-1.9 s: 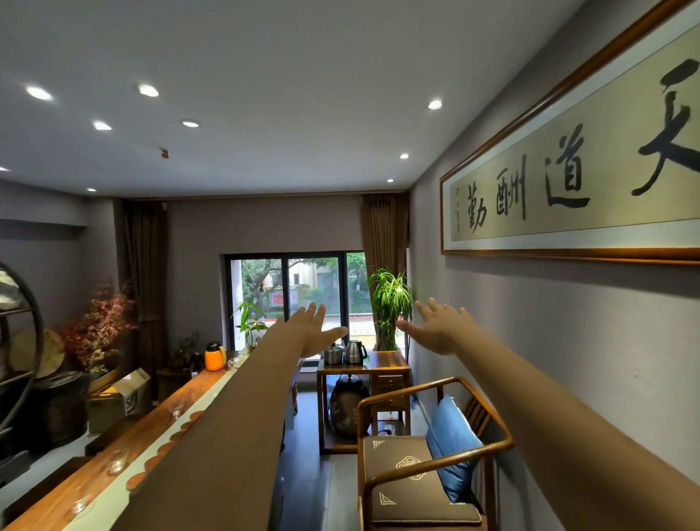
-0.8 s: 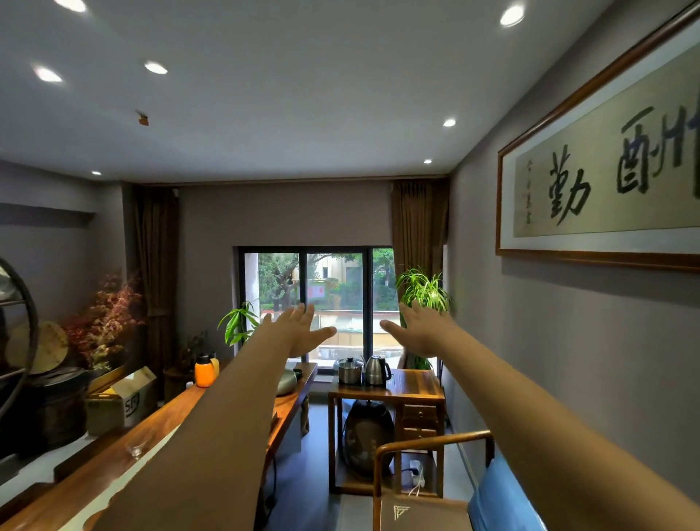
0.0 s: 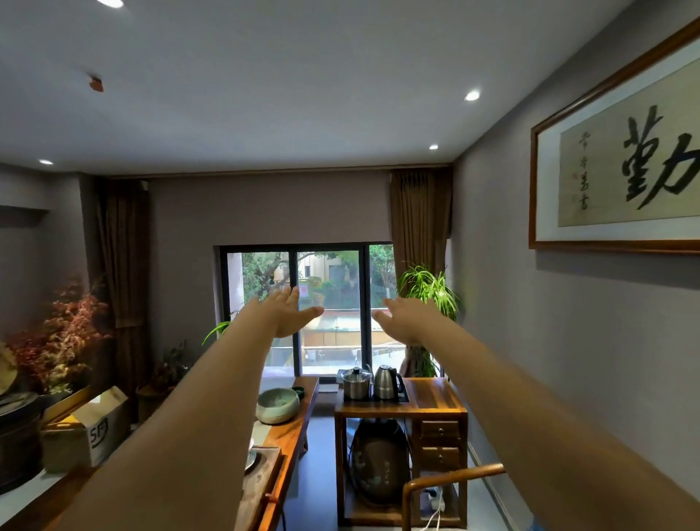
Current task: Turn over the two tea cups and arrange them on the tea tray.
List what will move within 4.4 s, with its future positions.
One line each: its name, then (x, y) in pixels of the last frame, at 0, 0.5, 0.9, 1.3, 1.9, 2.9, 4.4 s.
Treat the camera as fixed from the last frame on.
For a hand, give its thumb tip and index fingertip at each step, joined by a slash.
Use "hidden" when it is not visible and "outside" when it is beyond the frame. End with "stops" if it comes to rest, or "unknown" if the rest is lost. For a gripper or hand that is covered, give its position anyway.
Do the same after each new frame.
clear glass tea cup: hidden hidden hidden hidden hidden (170, 518) outside
clear glass tea cup: hidden hidden hidden hidden hidden (195, 469) (189, 500)
left hand: (319, 309)/(296, 284) (290, 307)/(273, 288) (287, 295)/(269, 282) (283, 288)/(263, 278) (213, 300)/(186, 292) (63, 394)/(11, 398) outside
right hand: (373, 312)/(385, 296) (334, 303)/(349, 292) (322, 290)/(332, 281) (309, 282)/(314, 274) (240, 299)/(242, 289) (85, 389)/(70, 377) (202, 520)/(162, 526)

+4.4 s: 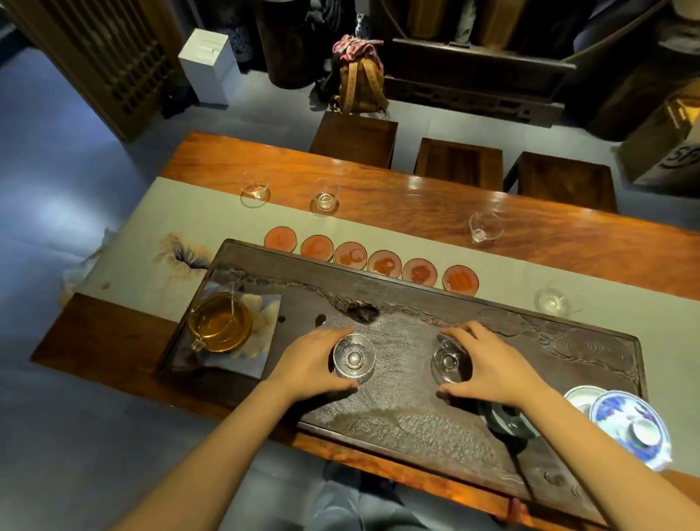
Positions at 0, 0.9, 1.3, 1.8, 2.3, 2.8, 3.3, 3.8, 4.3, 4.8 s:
clear glass tea cup: (353, 357) (299, 242) (268, 217) (270, 225) (276, 231) stops
clear glass tea cup: (451, 362) (365, 251) (324, 219) (311, 232) (313, 237) stops
clear glass tea cup: (255, 192) (255, 192) (255, 192) (255, 192) (255, 192) (255, 192) (256, 191) (258, 189) (319, 165) (369, 233)
clear glass tea cup: (325, 197) (325, 197) (325, 197) (325, 197) (325, 197) (325, 197) (325, 198) (326, 197) (384, 191) (404, 241)
left hand: (360, 383)/(353, 325) (315, 266)/(298, 229) (278, 235)/(272, 206) (277, 241)/(273, 212) (279, 245)/(277, 217) (273, 211)/(263, 183) (267, 194)/(254, 157) (271, 194)/(258, 168) (331, 183)/(327, 151) (378, 251)/(377, 218)
right hand: (438, 388)/(440, 324) (354, 275)/(358, 232) (317, 239)/(324, 204) (305, 250)/(314, 215) (299, 253)/(315, 221) (302, 220)/(328, 196) (306, 212)/(331, 172) (311, 203)/(332, 179) (365, 201)/(389, 179) (387, 250)/(412, 229)

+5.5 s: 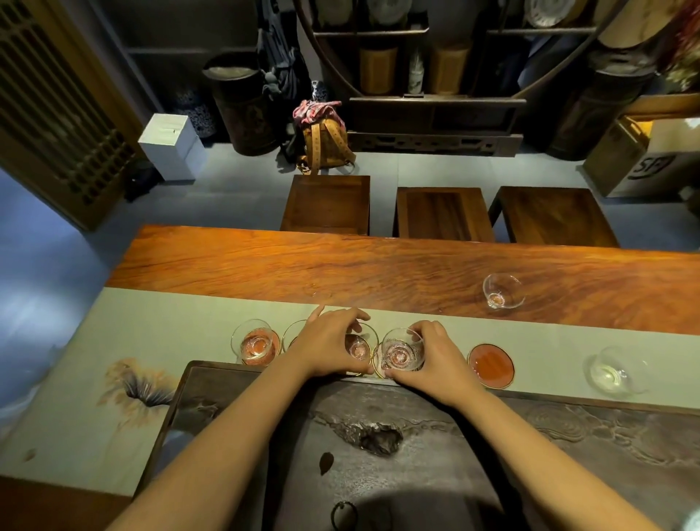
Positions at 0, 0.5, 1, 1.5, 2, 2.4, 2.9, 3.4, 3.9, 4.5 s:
clear glass tea cup: (503, 291) (503, 291) (503, 291) (503, 291) (503, 291) (504, 291) (495, 293) (448, 340) (445, 353) (444, 355)
clear glass tea cup: (615, 372) (615, 372) (615, 372) (615, 372) (615, 372) (610, 370) (598, 355) (509, 341) (493, 353) (490, 357)
left hand: (376, 369)/(369, 318) (374, 371)/(368, 320) (384, 363)/(370, 307) (504, 328)/(474, 269) (531, 328)/(513, 260) (521, 317)/(501, 260) (508, 313)/(493, 273) (472, 360)/(446, 315) (466, 375)/(445, 330) (467, 379)/(444, 333)
right hand: (385, 371)/(408, 330) (380, 373)/(405, 331) (387, 370)/(415, 324) (536, 355)/(578, 311) (595, 390)/(649, 342) (584, 383)/(634, 349) (569, 366)/(608, 338) (487, 354)/(520, 327) (475, 370)/(503, 329) (474, 377)/(500, 336)

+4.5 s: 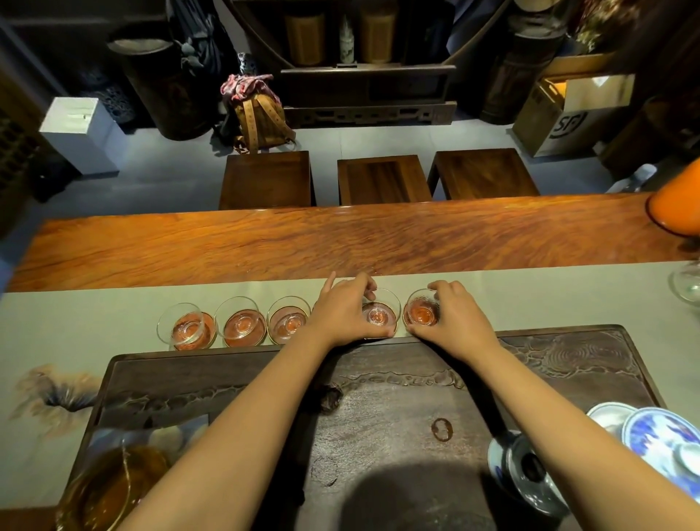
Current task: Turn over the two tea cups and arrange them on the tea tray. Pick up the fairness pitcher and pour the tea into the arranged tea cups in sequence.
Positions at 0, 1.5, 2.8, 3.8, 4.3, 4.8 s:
glass fairness pitcher of tea: (114, 489) (114, 489) (111, 501) (88, 381) (105, 371) (109, 365)
left hand: (398, 330)/(376, 291) (85, 464)/(22, 408) outside (32, 419)/(38, 403) (46, 397)/(54, 381) (55, 384)/(63, 370)
right hand: (407, 327)/(429, 287) (168, 435)/(188, 334) outside/(112, 441) (72, 434)/(106, 347) (79, 420)/(138, 339) (78, 409)/(141, 336)

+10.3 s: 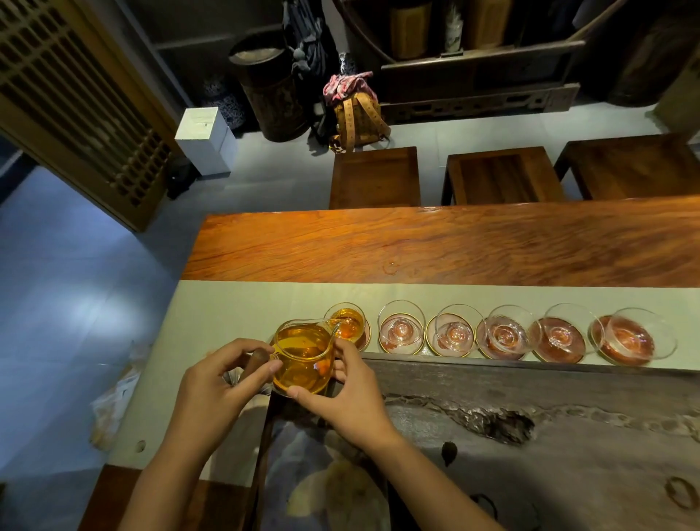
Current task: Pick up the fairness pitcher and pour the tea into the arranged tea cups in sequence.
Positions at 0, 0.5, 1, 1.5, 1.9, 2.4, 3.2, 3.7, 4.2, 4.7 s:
glass fairness pitcher of tea: (303, 355) (301, 355) (337, 360) (360, 362) (362, 361) (363, 359) (365, 360) stops
left hand: (273, 371)/(273, 353) (268, 382)/(270, 366) (305, 387)/(307, 366) (332, 388)/(331, 370) (340, 382)/(340, 362) (342, 377)/(344, 355) (344, 376)/(346, 355) (350, 373)/(349, 356) (353, 370)/(359, 352) (354, 371)/(356, 354)
right hand: (286, 393)/(326, 335) (289, 397)/(326, 326) (323, 403)/(356, 328) (346, 404)/(379, 336) (349, 402)/(381, 332) (352, 401)/(383, 335) (355, 400)/(381, 337) (357, 397)/(380, 340) stops

